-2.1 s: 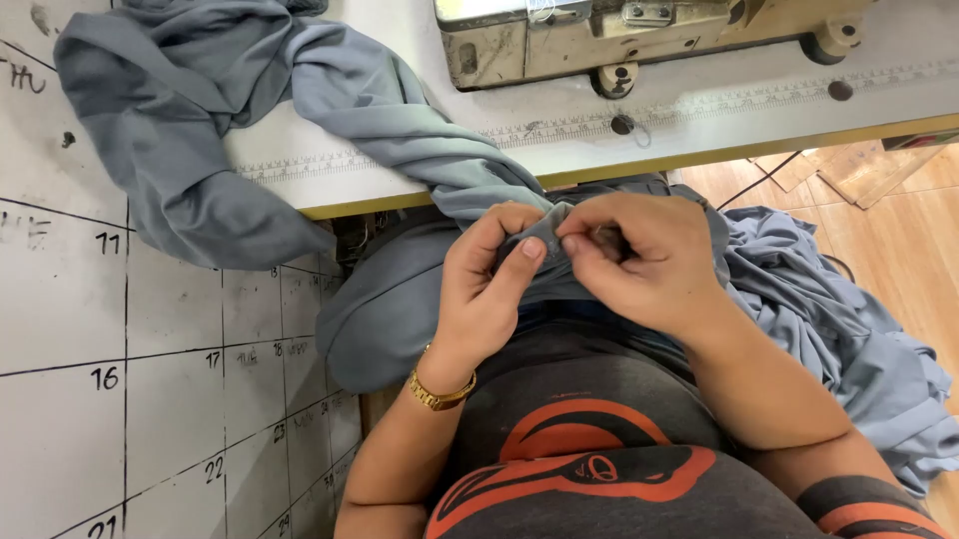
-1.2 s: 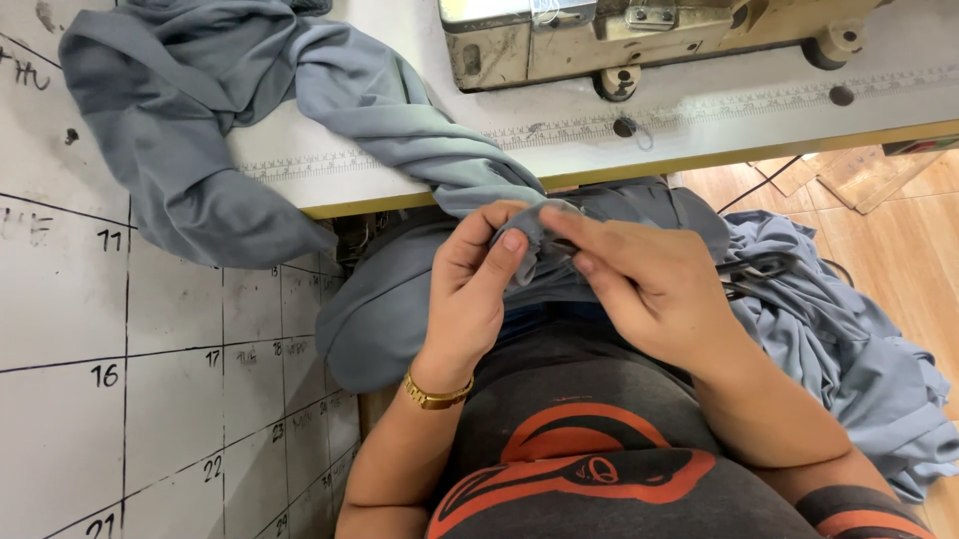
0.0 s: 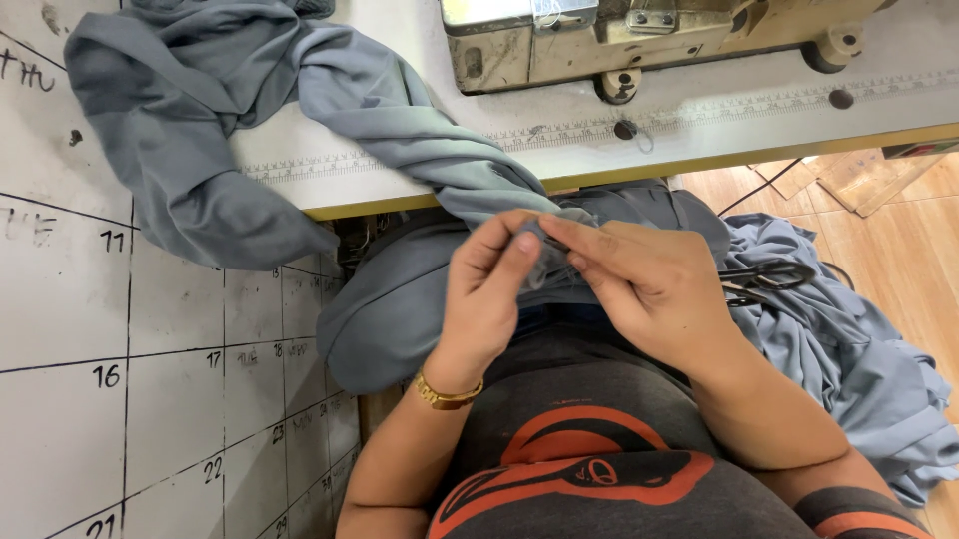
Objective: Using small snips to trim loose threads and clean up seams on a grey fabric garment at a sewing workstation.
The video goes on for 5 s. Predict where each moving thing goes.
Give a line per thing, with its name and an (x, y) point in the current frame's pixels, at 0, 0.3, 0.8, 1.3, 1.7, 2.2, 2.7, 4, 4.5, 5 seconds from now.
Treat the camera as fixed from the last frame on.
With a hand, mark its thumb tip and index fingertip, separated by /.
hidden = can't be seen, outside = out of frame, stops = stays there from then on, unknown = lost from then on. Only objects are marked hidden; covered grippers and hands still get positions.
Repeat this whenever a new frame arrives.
black scissors: (682, 269) (647, 231) (655, 238) (779, 275) (694, 227) (692, 207) (697, 227) (633, 231) (691, 275) (705, 280)
left hand: (532, 231)/(548, 227) (507, 214)/(528, 217) (499, 206)/(516, 213) (453, 205)/(472, 195) (516, 219)/(532, 207) (494, 220)/(515, 215) (523, 231)/(536, 227) (527, 231)/(534, 238) (515, 238)/(510, 226) (523, 248)/(492, 210)
right hand: (575, 252)/(547, 225) (609, 217)/(591, 178) (613, 223)/(600, 189) (625, 245)/(625, 195) (556, 237)/(557, 207) (668, 189)/(653, 199) (629, 226)/(609, 209) (587, 226)/(576, 206) (575, 262)/(541, 226) (581, 266)/(547, 228)

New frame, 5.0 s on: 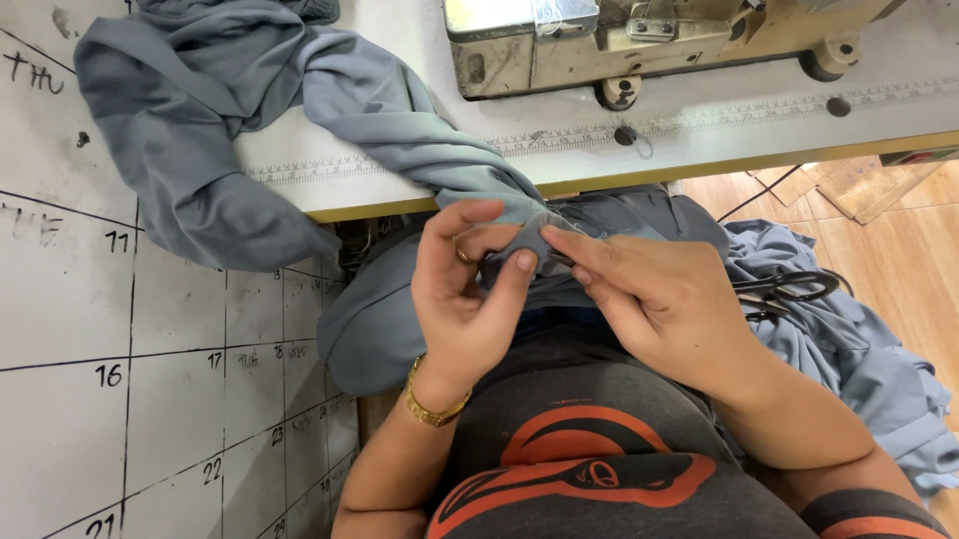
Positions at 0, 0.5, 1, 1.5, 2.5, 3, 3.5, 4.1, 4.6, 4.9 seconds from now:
grey fabric garment: (384, 121) (384, 119) (384, 122) (382, 120) (380, 121) (380, 122) (379, 123) (361, 121) (378, 120) (375, 118)
black scissors: (704, 284) (695, 286) (651, 284) (652, 280) (636, 269) (632, 249) (669, 215) (903, 127) (771, 121) (721, 106)
left hand: (525, 252)/(495, 214) (543, 268)/(501, 246) (536, 271)/(501, 260) (541, 266)/(524, 265) (546, 270)/(518, 258) (549, 271)/(521, 259) (521, 263)/(492, 241) (409, 232)/(390, 201) (419, 221)/(404, 191) (417, 222)/(403, 190)
right hand: (582, 270)/(548, 232) (585, 268)/(556, 226) (582, 267)/(556, 233) (584, 275)/(565, 269) (580, 262)/(573, 235) (590, 231)/(580, 233) (649, 173)/(638, 182) (903, 87)/(888, 100) (647, 125)/(678, 133) (619, 125)/(643, 122)

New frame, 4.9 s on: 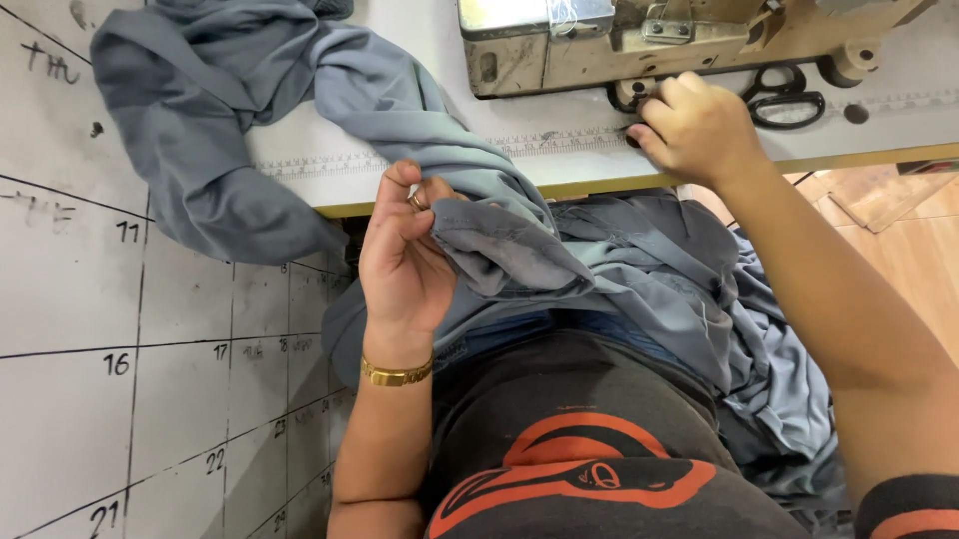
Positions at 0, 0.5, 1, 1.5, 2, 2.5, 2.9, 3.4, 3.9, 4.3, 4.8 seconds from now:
left hand: (428, 217)/(415, 184) (450, 224)/(433, 184) (445, 227)/(427, 190) (527, 250)/(532, 278) (511, 223)/(526, 252) (517, 221)/(528, 259) (521, 219)/(529, 262) (512, 219)/(525, 256) (485, 207)/(517, 232) stops
right hand: (633, 125)/(657, 122) (525, 276)/(529, 258) (542, 241)/(530, 221) (585, 229)/(570, 237) (580, 254)/(576, 215) (594, 235)/(596, 242) (597, 236)/(599, 242) (706, 190)/(688, 200) outside (595, 256)/(591, 256) (586, 247)/(593, 252)

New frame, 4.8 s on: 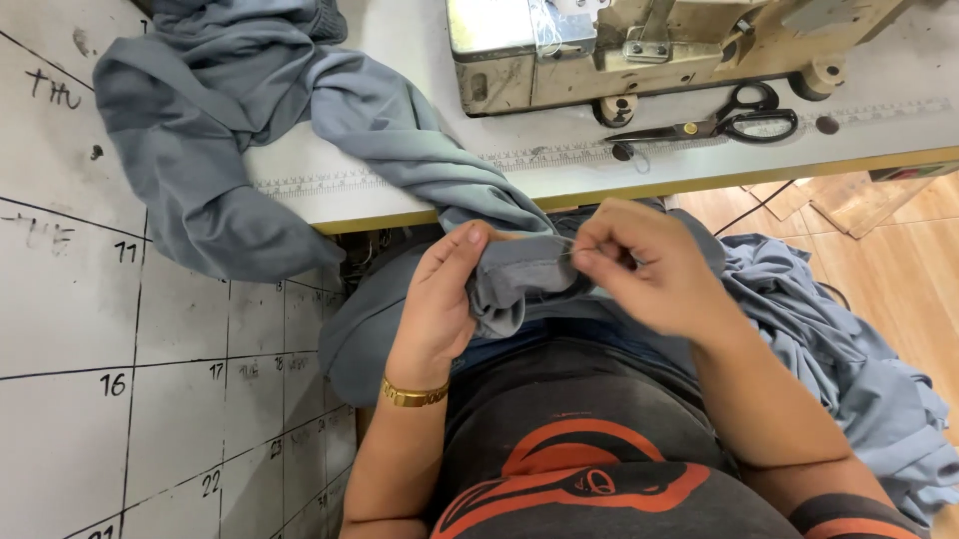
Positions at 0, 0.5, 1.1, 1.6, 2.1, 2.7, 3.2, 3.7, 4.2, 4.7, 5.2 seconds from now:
left hand: (478, 225)/(511, 241) (458, 219)/(488, 231) (443, 214)/(462, 228) (565, 301)/(562, 311) (493, 238)/(495, 278) (529, 236)/(534, 285) (475, 229)/(485, 257) (466, 221)/(487, 231) (526, 268)/(526, 252) (527, 243)/(531, 266) (536, 250)/(538, 277)

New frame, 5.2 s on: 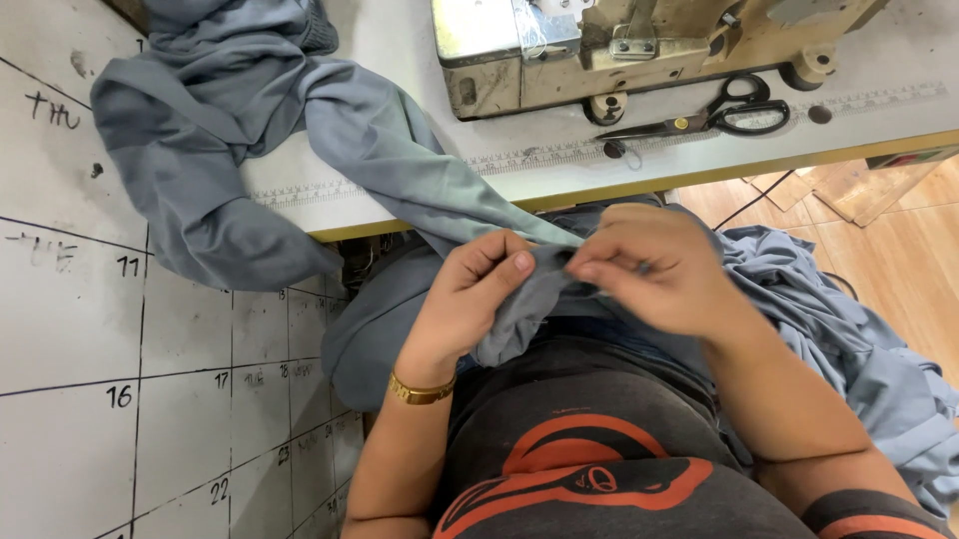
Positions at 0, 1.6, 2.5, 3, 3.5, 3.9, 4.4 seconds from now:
left hand: (526, 252)/(529, 278) (453, 230)/(465, 240) (539, 267)/(539, 281) (536, 252)/(541, 272) (514, 239)/(508, 264) (523, 249)/(526, 264) (566, 280)/(562, 287)

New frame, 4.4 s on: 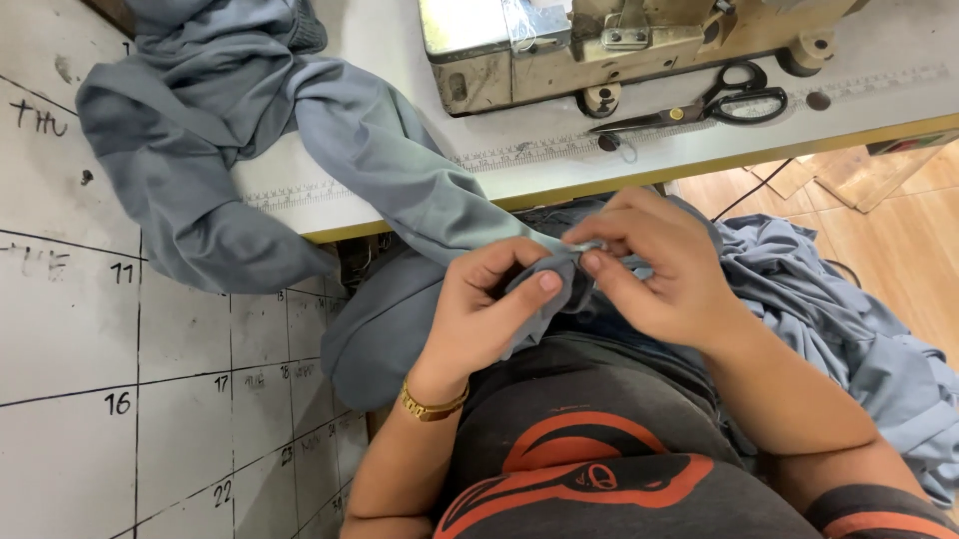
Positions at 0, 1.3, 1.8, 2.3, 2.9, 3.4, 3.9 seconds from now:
left hand: (559, 276)/(555, 283) (565, 273)/(553, 297) (553, 268)/(546, 286) (543, 258)/(545, 274) (539, 251)/(538, 271) (497, 241)/(506, 252) (405, 212)/(406, 219)
right hand: (583, 251)/(572, 247) (599, 243)/(602, 251) (575, 276)/(568, 266) (554, 296)/(558, 261) (637, 248)/(622, 270) (703, 179)/(694, 200) (668, 117)/(661, 103)

